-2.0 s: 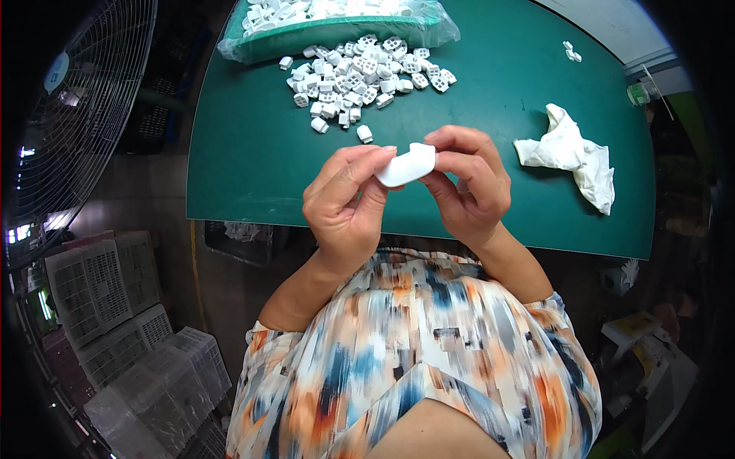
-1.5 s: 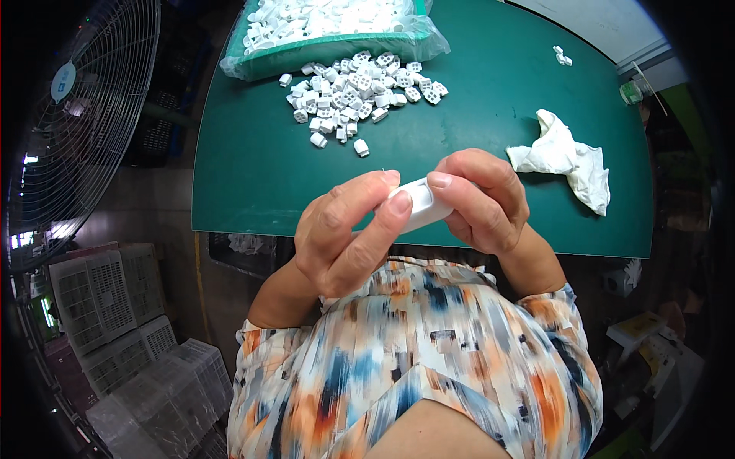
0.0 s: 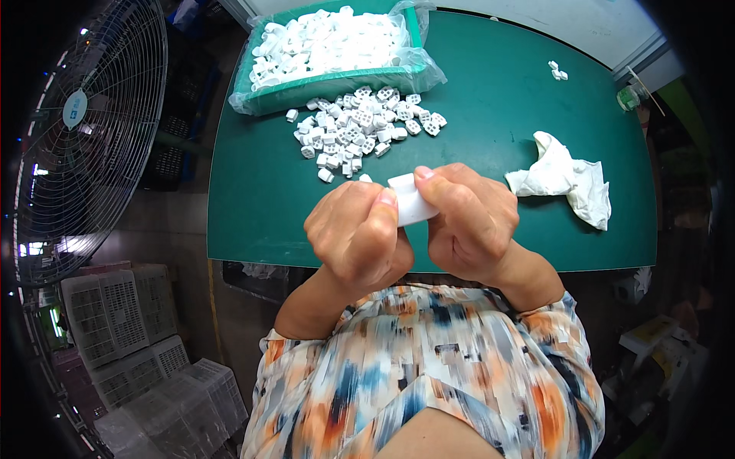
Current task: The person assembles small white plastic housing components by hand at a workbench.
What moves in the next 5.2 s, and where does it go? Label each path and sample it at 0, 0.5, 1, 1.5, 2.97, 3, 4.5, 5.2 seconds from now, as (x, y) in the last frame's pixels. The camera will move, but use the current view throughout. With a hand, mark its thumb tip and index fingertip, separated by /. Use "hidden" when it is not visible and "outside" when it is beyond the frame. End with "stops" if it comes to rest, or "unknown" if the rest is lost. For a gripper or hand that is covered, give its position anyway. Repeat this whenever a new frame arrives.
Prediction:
white curved plastic housing: (411, 204) (398, 162) (387, 169) (237, 256) hidden hidden hidden hidden
white curved plastic housing: hidden hidden hidden hidden (309, 60) (311, 65) (338, 196) (344, 178)
left hand: (386, 199)/(392, 199) (372, 170)/(381, 170) (376, 176)/(365, 178) (237, 257)/(229, 258) (307, 81)/(303, 52) (307, 85)/(300, 50) (341, 212)/(329, 192) (339, 194)/(328, 174)
right hand: (423, 198)/(418, 176) (423, 168)/(412, 165) (400, 167)/(387, 160) (420, 199)/(416, 191) (436, 205)/(435, 198) (437, 205)/(435, 199) (398, 165)/(400, 158) (427, 152)/(419, 156)

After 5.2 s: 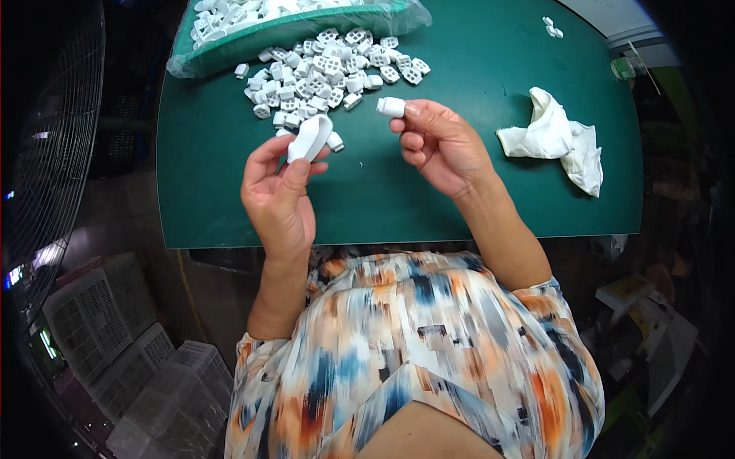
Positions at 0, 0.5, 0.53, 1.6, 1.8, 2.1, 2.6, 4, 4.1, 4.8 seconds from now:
white curved plastic housing: (309, 140) (360, 137) (359, 139) (396, 173) (390, 185) (407, 202) (395, 141) (203, 252) (199, 257) hidden
small white plastic insert: (392, 107) (388, 148) (388, 150) hidden hidden (403, 192) (386, 114) hidden hidden hidden
left hand: (304, 160)/(288, 136) (349, 159)/(334, 134) (347, 161)/(333, 135) (375, 193)/(364, 160) (384, 187)/(372, 164) (381, 196)/(383, 210) (372, 131)/(369, 125) (201, 260)/(193, 259) (201, 260)/(186, 260) (249, 15)/(242, 7)
right hand: (412, 104)/(401, 109) (393, 164)/(406, 149) (391, 167)/(403, 152) (402, 172)/(425, 164) (402, 169)/(419, 160) (421, 183)/(426, 171) (415, 126)/(414, 109) (417, 157)/(410, 143) (401, 161)/(395, 149) (409, 173)/(407, 163)

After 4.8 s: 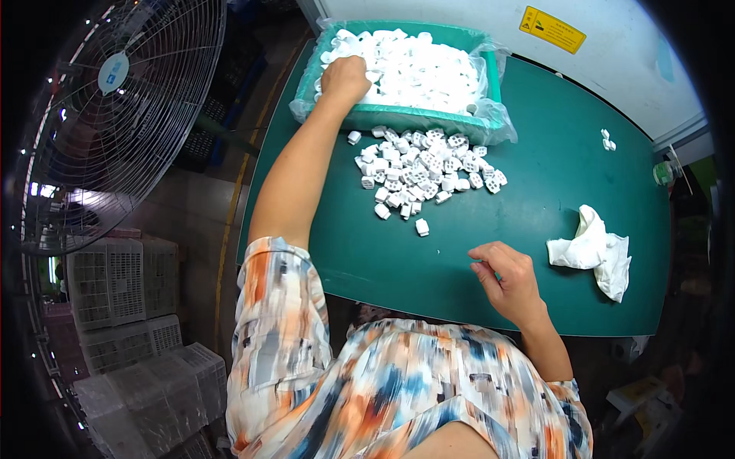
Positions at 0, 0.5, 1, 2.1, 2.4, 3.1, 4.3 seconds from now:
white curved plastic housing: hidden (413, 204) (415, 264) (447, 241) (417, 255) (418, 287) (471, 262)
small white plastic insert: hidden hidden hidden (476, 236) (464, 254) (470, 281) hidden
left hand: (366, 82)/(360, 71) (379, 195)/(394, 182) (393, 263)/(397, 247) (419, 240)/(422, 223) (373, 251)/(399, 230) (376, 270)/(410, 256) (461, 268)/(459, 256)
right hand: (476, 266)/(476, 258) (466, 259)/(465, 250) (450, 275)/(452, 260) (478, 241)/(474, 231) (461, 247)/(483, 249) (465, 282)/(476, 303) (469, 266)/(483, 255)

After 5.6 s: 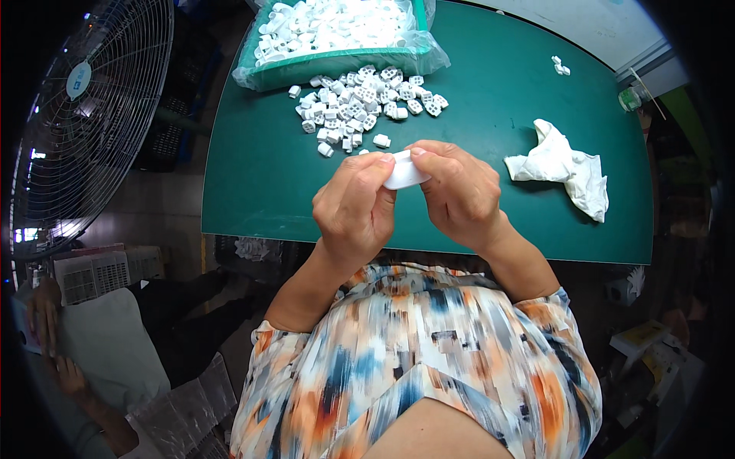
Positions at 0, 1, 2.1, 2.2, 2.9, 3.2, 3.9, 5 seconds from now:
white curved plastic housing: (404, 172) (382, 146) hidden hidden hidden hidden hidden hidden
white curved plastic housing: hidden hidden hidden hidden (362, 109) (364, 145) (363, 201) (391, 208)
small white plastic insert: (400, 114) (400, 114) (400, 114) (400, 114) (400, 114) (400, 114) (400, 114) (408, 181)
left hand: (396, 170)/(390, 160) (359, 153)/(358, 152) (314, 21)/(309, 15) (316, 15)/(311, 9) (350, 111)/(343, 93) (366, 160)/(371, 140) (350, 198)/(351, 189) (382, 206)/(377, 188)
right hand: (420, 171)/(415, 153) (397, 153)/(389, 139) (424, 195)/(424, 189) (428, 196)/(429, 192) (417, 150)/(417, 139) (384, 170)/(389, 143) (394, 190)/(393, 169) (415, 194)/(423, 188)

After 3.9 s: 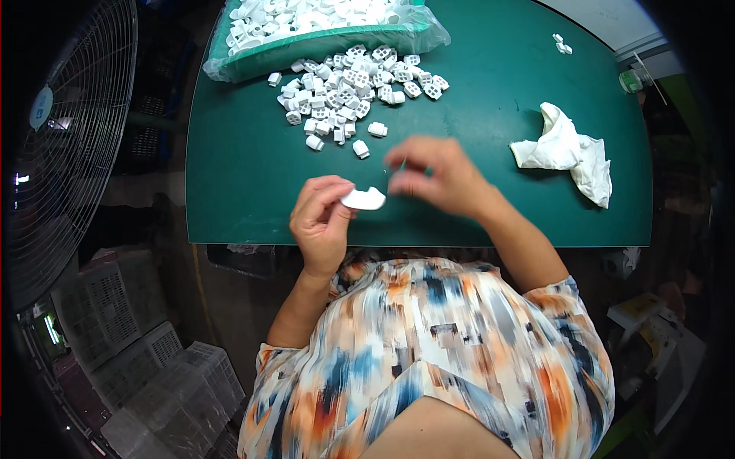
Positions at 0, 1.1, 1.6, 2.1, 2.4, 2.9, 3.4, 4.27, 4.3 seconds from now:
white curved plastic housing: (363, 199) (403, 219) (399, 213) (407, 167) (410, 168) (420, 182) (437, 217) (441, 229) (439, 222)
small white plastic insert: (397, 98) (420, 186) (416, 172) (418, 192) (418, 188) (428, 197) (439, 209) (438, 212) (436, 203)
left hand: (348, 196)/(350, 187) (393, 217)/(386, 196) (393, 211)/(381, 193) (393, 175)/(375, 158) (393, 174)/(389, 160) (404, 192)/(402, 173) (433, 217)/(429, 207) (420, 216)/(428, 230) (419, 212)/(428, 224)
right hand: (397, 185)/(394, 162) (426, 196)/(438, 194) (417, 187)/(427, 165) (430, 188)/(434, 182) (432, 184)/(437, 180) (440, 186)/(454, 182) (442, 209)/(451, 203) (446, 206)/(461, 203) (446, 202)/(459, 196)

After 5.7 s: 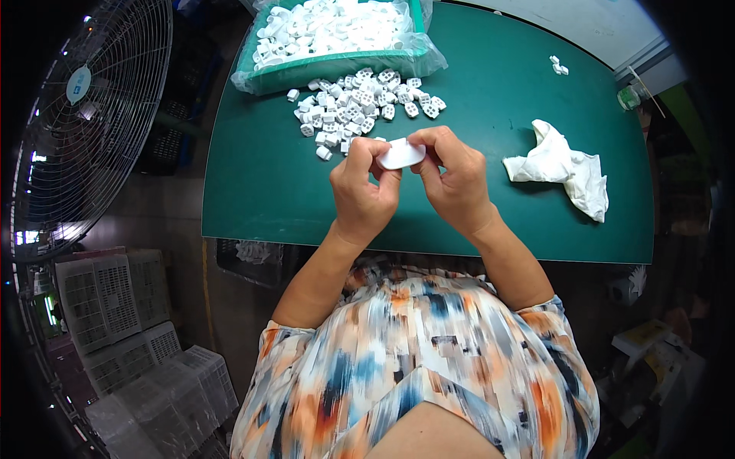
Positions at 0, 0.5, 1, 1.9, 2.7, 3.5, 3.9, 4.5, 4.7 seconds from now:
white curved plastic housing: (401, 155) (399, 166) (262, 250) hidden hidden hidden hidden hidden hidden
white curved plastic housing: hidden hidden hidden hidden (323, 53) (388, 197) (344, 204) (339, 161) (377, 158)
small white plastic insert: (380, 144) (380, 144) (380, 144) (380, 144) (380, 144) (380, 144) (380, 144) (385, 159) (391, 173)
left hand: (397, 157)/(387, 151) (383, 168)/(383, 168) (255, 257)/(253, 253) (309, 34)/(311, 29) (315, 67)/(330, 69) (375, 196)/(369, 168) (332, 202)/(335, 188) (329, 169)/(326, 160) (366, 169)/(360, 156)
right hand: (420, 151)/(419, 147) (420, 167)/(414, 162) (397, 196)/(389, 186) (426, 196)/(426, 189) (434, 179)/(435, 174) (405, 216)/(396, 197) (398, 147)/(395, 130) (391, 169)/(388, 153) (397, 184)/(397, 166)

